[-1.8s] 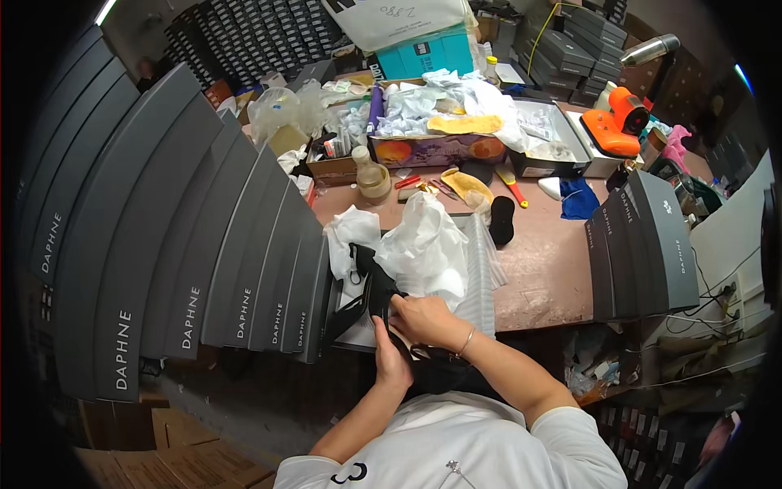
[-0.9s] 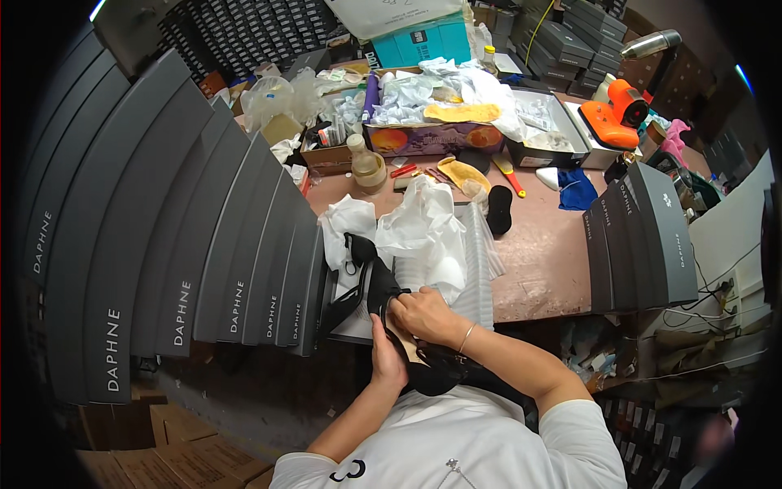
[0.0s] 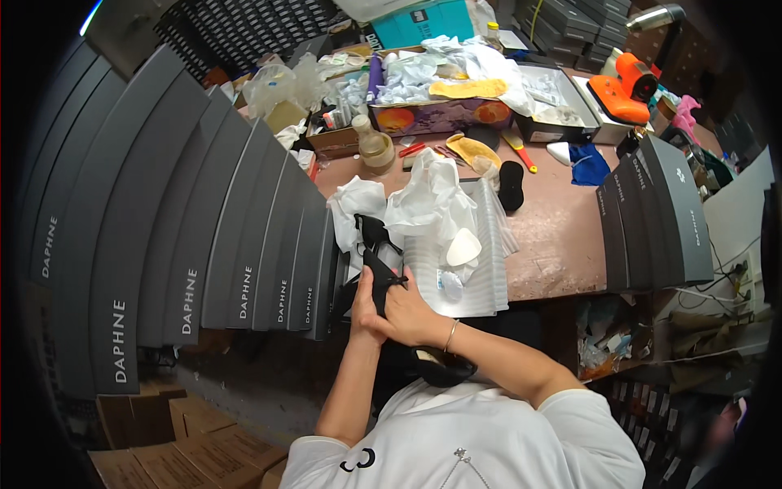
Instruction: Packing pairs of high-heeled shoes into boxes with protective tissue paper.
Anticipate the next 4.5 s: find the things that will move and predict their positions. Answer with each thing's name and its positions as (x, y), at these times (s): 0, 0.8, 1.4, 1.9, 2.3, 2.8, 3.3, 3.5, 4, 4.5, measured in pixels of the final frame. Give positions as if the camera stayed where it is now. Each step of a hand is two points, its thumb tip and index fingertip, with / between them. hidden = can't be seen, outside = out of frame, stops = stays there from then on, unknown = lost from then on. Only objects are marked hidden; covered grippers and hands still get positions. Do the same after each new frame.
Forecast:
black high-heeled shoe: (393, 306) (406, 335) (418, 316) (420, 324) (407, 322) (414, 325) (416, 340) (381, 331) (404, 315) (416, 318)
white foam toe insert: (463, 248) (462, 245) (409, 299) (412, 302) (400, 296) (401, 298) hidden hidden hidden hidden
translucent plastic toe shaper: (450, 286) (450, 286) (450, 286) (443, 285) (440, 284) (405, 306) (375, 301) (365, 300) (387, 284) (399, 285)
left hand: (353, 270)/(381, 270) (360, 286)/(392, 269) (381, 305)/(416, 294) (413, 317)/(411, 300) (403, 305)/(419, 307) (379, 299)/(414, 293) (394, 319)/(405, 306) (357, 313)/(387, 313) (378, 293)/(409, 291) (393, 297)/(432, 306)
right hand: (363, 320)/(385, 303) (461, 285)/(455, 274) (412, 324)/(420, 321) (427, 309)/(429, 301) (447, 296)/(451, 277) (428, 312)/(410, 281) (390, 294)/(371, 265) (408, 307)/(397, 265) (409, 307)/(409, 286) (410, 295)/(413, 258)

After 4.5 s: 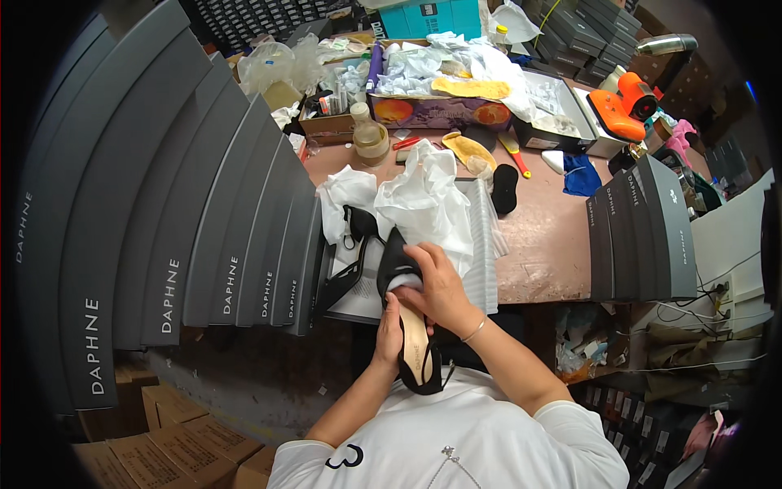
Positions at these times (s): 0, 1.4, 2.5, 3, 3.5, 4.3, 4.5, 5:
black high-heeled shoe: (409, 315) (547, 246) (548, 266) (526, 272) (547, 228) (545, 241) stops
black high-heeled shoe: (351, 259) (351, 259) (351, 259) (351, 259) (358, 244) (395, 269) (412, 273) (448, 245)
white tissue shoe bag: (425, 199) (426, 202) (518, 200) (519, 262) (546, 228) stops
left hand: (386, 292)/(425, 303) (383, 183)/(382, 172) (466, 277)/(513, 246) (512, 368)/(544, 351) (361, 276)/(347, 254) (440, 292)/(451, 270) (438, 299)/(441, 285) (405, 297)/(408, 307)
right hand: (404, 291)/(410, 253) (599, 301)/(557, 260) (575, 281)/(544, 261) (515, 276)/(495, 262) (523, 266)/(527, 257) (459, 305)/(455, 253) (469, 307)/(460, 264) (472, 286)/(487, 248)

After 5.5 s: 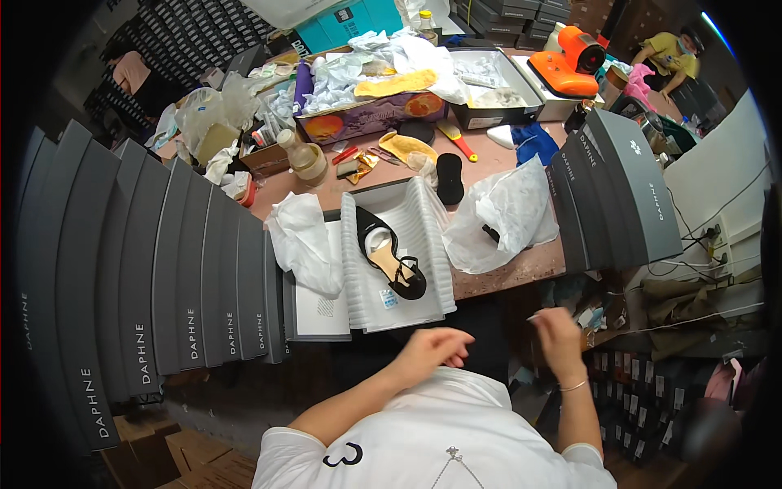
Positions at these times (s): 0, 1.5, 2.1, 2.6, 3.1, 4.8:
black high-heeled shoe: (389, 254) (480, 231) (434, 284) (412, 310) (428, 325) (375, 298)
white tissue shoe bag: (305, 242) (320, 128) (392, 251) (386, 242) (399, 260) (403, 280)
left hand: (458, 338)/(467, 338) (308, 175)/(310, 169) (348, 296)/(338, 273) (355, 282)/(352, 273) (376, 283)/(378, 271) (360, 297)/(387, 287)
right hand: (541, 324)/(540, 317) (537, 267)/(518, 255) (478, 298)/(446, 292) (440, 373)/(438, 329) (492, 342)/(446, 339) (420, 360)/(419, 339)

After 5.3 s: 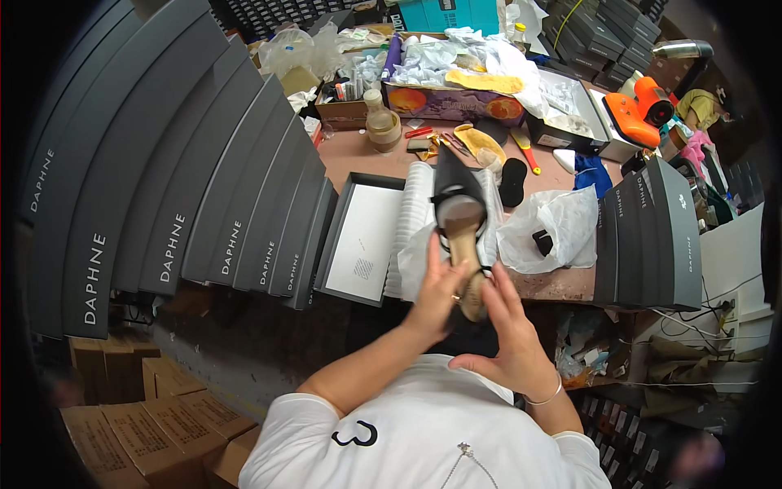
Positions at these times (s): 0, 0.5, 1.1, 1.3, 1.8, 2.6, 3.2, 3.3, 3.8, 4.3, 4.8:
black high-heeled shoe: (461, 232) (517, 331) (519, 264) (517, 263) (498, 218) (504, 239) (531, 234) (539, 236) (442, 200) (516, 261) (451, 238)
white tissue shoe bag: (422, 259) (449, 247) (474, 232) (475, 227) (492, 208) (495, 224) (518, 232) (533, 232) (446, 208) (514, 261) (451, 241)
left hand: (461, 262)/(444, 235) (431, 243)/(429, 221) (456, 202)/(455, 199) (472, 206)/(472, 205) (503, 286)/(512, 272) (435, 255)/(409, 207) (519, 348)/(532, 328) (499, 346)/(496, 303) (412, 248)/(411, 225) (474, 323)/(473, 283) (172, 328)/(179, 332)
right hand: (463, 352)/(480, 290) (605, 361)/(561, 344) (571, 285)/(545, 269) (565, 287)/(542, 272) (524, 261)/(501, 245) (530, 284)/(512, 254) (521, 287)/(512, 261) (515, 288)/(509, 264) (476, 329)/(469, 311) (529, 271)/(511, 259) (434, 286)/(428, 259)

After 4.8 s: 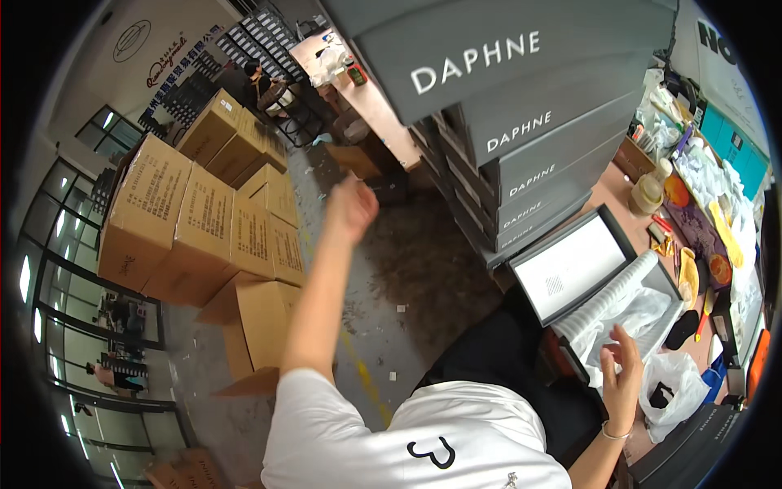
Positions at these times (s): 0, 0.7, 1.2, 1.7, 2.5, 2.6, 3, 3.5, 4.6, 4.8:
black high-heeled shoe: (662, 395) (662, 395) (662, 395) (662, 395) (662, 395) (662, 395) (667, 397) (714, 407) (632, 320) (628, 312)
black high-heeled shoe: (617, 324) (617, 324) (617, 324) (617, 324) (610, 311) (617, 305) hidden hidden hidden hidden
white tissue shoe bag: (670, 391) (670, 391) (670, 391) (670, 391) (670, 391) (670, 391) (668, 396) (707, 400) (633, 317) (628, 308)
white tissue shoe bag: (617, 324) (617, 324) (617, 324) (617, 324) (608, 311) (615, 304) hidden hidden hidden hidden
white ribbed foam sheet: (613, 315) (613, 315) (613, 315) (637, 321) (628, 304) (630, 315) (625, 327) stops
left hand: (349, 173)/(352, 181) (496, 356)/(498, 338) (513, 328)/(514, 309) (589, 335)/(600, 332) (572, 353)/(575, 349) (572, 369)/(579, 365) (606, 336)/(624, 307) (650, 356)/(659, 335) (635, 310)/(630, 323) (632, 313)/(624, 313)
right hand: (600, 353)/(613, 329) (525, 396)/(530, 369) (522, 386)/(536, 349) (638, 406)/(641, 396) (578, 345)/(586, 342) (576, 344)/(584, 339) (657, 375)/(683, 353) unknown

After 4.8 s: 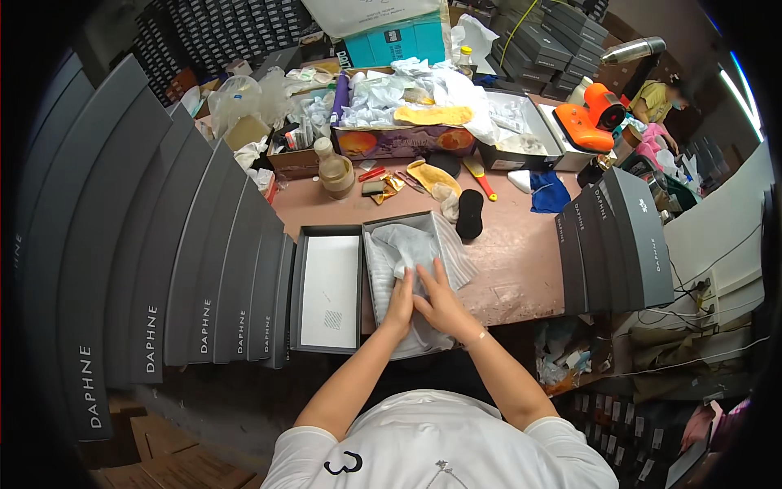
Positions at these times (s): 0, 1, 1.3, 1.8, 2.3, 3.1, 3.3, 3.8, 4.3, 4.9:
white ribbed foam sheet: (418, 284) (465, 252) (397, 282) (406, 284) (411, 288) (374, 262) hidden hidden hidden hidden
gray shoebox base: (411, 284) (411, 284) (411, 284) (411, 284) (411, 284) (391, 286) (401, 289) (607, 217) (651, 219) hidden
gray DAPHNE shoebox lid: (329, 290) (329, 290) (329, 290) (329, 290) (329, 290) (436, 281) (404, 282) (621, 211) (666, 208) hidden
left hand: (410, 267)/(412, 265) (425, 301)/(399, 273) (331, 323)/(321, 310) (365, 322)/(354, 294) (434, 364)/(419, 327) (385, 335)/(374, 310) (377, 291)/(376, 284) (568, 246)/(564, 206) (506, 356)/(507, 336) (399, 361)/(396, 337)
right hand: (418, 297)/(423, 266) (514, 247)/(507, 234) (401, 304)/(404, 267) (412, 305)/(405, 271) (374, 271)/(378, 262) (459, 282)/(469, 256) (429, 277)/(441, 269) (663, 227)/(655, 194) (684, 212)/(690, 195) unknown

